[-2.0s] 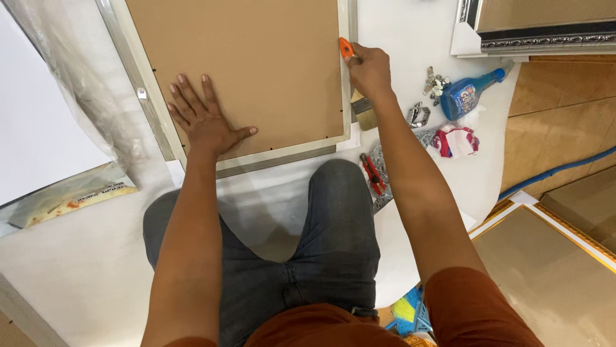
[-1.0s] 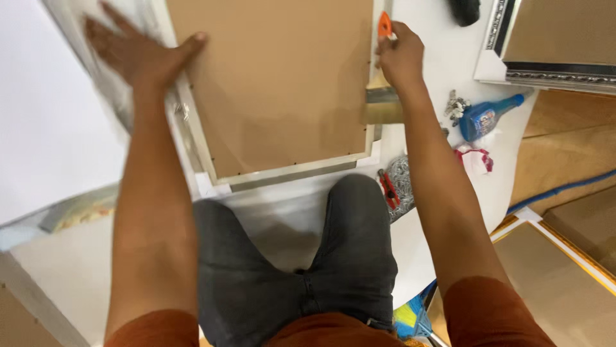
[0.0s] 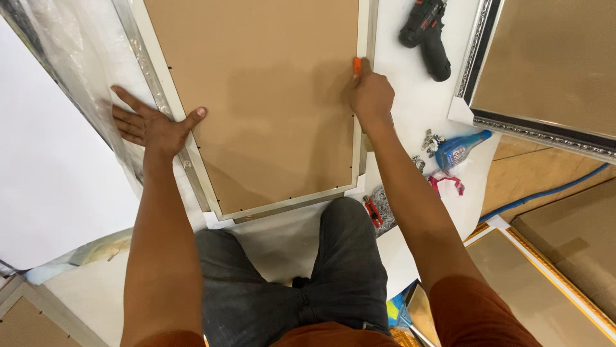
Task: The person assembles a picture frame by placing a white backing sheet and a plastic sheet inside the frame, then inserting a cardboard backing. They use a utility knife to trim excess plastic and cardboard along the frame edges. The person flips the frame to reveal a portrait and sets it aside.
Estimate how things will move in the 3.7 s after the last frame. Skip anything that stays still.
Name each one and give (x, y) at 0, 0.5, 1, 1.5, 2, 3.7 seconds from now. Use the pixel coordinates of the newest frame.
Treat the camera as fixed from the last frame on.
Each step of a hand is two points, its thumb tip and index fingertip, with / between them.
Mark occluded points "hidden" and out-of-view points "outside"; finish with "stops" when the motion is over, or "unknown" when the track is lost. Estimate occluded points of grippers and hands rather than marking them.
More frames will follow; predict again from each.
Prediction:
picture frame with portrait: (262, 96) (263, 86) (268, 105) (274, 143) (277, 172) hidden
paintbrush with orange-tipped handle: (364, 106) (361, 78) (354, 92) (395, 194) (425, 227) (425, 227)
left hand: (203, 111)/(111, 91) (203, 113)/(110, 93) (206, 115)/(116, 94) (199, 125)/(117, 103) (199, 234)/(173, 224) unknown
right hand: (359, 78)/(367, 59) (362, 47)/(366, 33) (361, 58)/(364, 41) (382, 170)/(396, 151) (378, 183)/(392, 169) unknown

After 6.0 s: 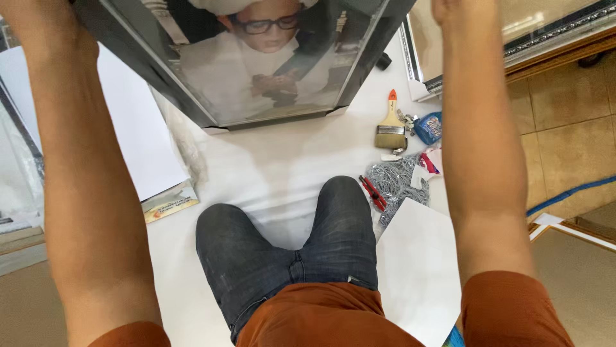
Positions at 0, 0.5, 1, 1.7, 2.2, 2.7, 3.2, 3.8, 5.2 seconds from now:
picture frame with portrait: (260, 53) (266, 70) (275, 96) (282, 243) (289, 255) (247, 181) outside outside outside

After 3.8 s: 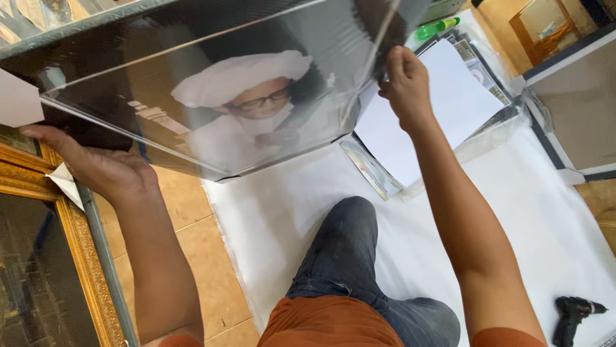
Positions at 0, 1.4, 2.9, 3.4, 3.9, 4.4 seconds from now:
picture frame with portrait: (236, 101) (228, 59) (255, 114) (258, 106) stops
left hand: (38, 141)/(38, 121) (68, 49)/(88, 60) (268, 80)/(260, 58) (348, 214)/(343, 197) (440, 271)/(450, 236) (461, 236)/(462, 207)
right hand: (393, 49)/(383, 65) (337, 1)/(344, 11) (421, 299)/(419, 296) (448, 308)/(475, 313) (444, 315)/(481, 311) (446, 319)/(483, 312)

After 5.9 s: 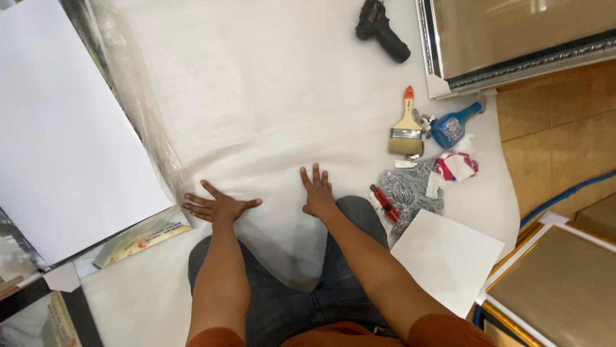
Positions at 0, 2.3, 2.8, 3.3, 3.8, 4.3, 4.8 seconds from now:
plastic-wrapped empty picture frame: hidden hidden hidden outside (87, 53) (282, 230) (291, 172)
left hand: (259, 200)/(200, 181) (175, 106)/(186, 138) (181, 114)/(188, 139) (179, 118)/(184, 138) (189, 139)/(192, 141) (263, 239)/(271, 227) (277, 208)/(281, 202)

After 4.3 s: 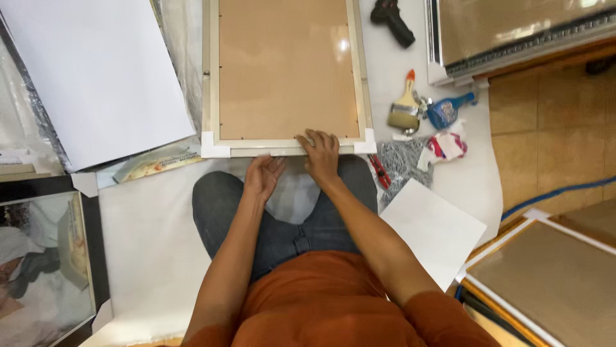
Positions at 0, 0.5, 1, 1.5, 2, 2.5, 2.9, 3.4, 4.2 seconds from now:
plastic-wrapped empty picture frame: (286, 69) (299, 85) (305, 90) (312, 93) (317, 94) (317, 94) (317, 94) (317, 94) (316, 88)
left hand: (267, 154)/(275, 149) (282, 153)/(287, 151) (280, 146)/(285, 158) (281, 143)/(284, 158) (289, 178)/(279, 167) (299, 182)/(293, 159) (285, 176)/(285, 146) (309, 170)/(321, 150) (267, 145)/(235, 130)
right hand: (310, 156)/(299, 136) (346, 182)/(353, 167) (352, 185)/(358, 173) (351, 185)/(357, 175) (349, 183)/(354, 174) (350, 179)/(355, 170) (350, 177)/(355, 169) (350, 172)/(356, 164) (352, 171)/(358, 162)

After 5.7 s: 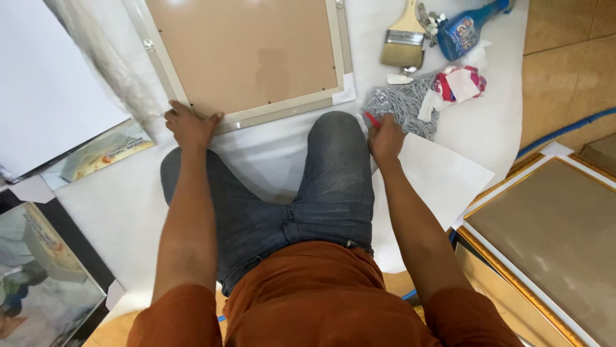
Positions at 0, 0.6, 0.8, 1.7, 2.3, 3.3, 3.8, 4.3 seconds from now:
plastic-wrapped empty picture frame: (245, 53) (244, 45) (251, 30) hidden hidden outside outside outside
red utility knife: (374, 121) (366, 94) (365, 81) (420, 48) outside (353, 33) outside outside
left hand: (220, 116)/(169, 104) (220, 123)/(183, 129) (213, 122)/(185, 127) outside outside (200, 87)/(153, 59) outside outside
right hand: (376, 126)/(384, 122) (359, 101)/(360, 103) (360, 90)/(363, 90) outside outside (341, 43)/(341, 35) outside outside

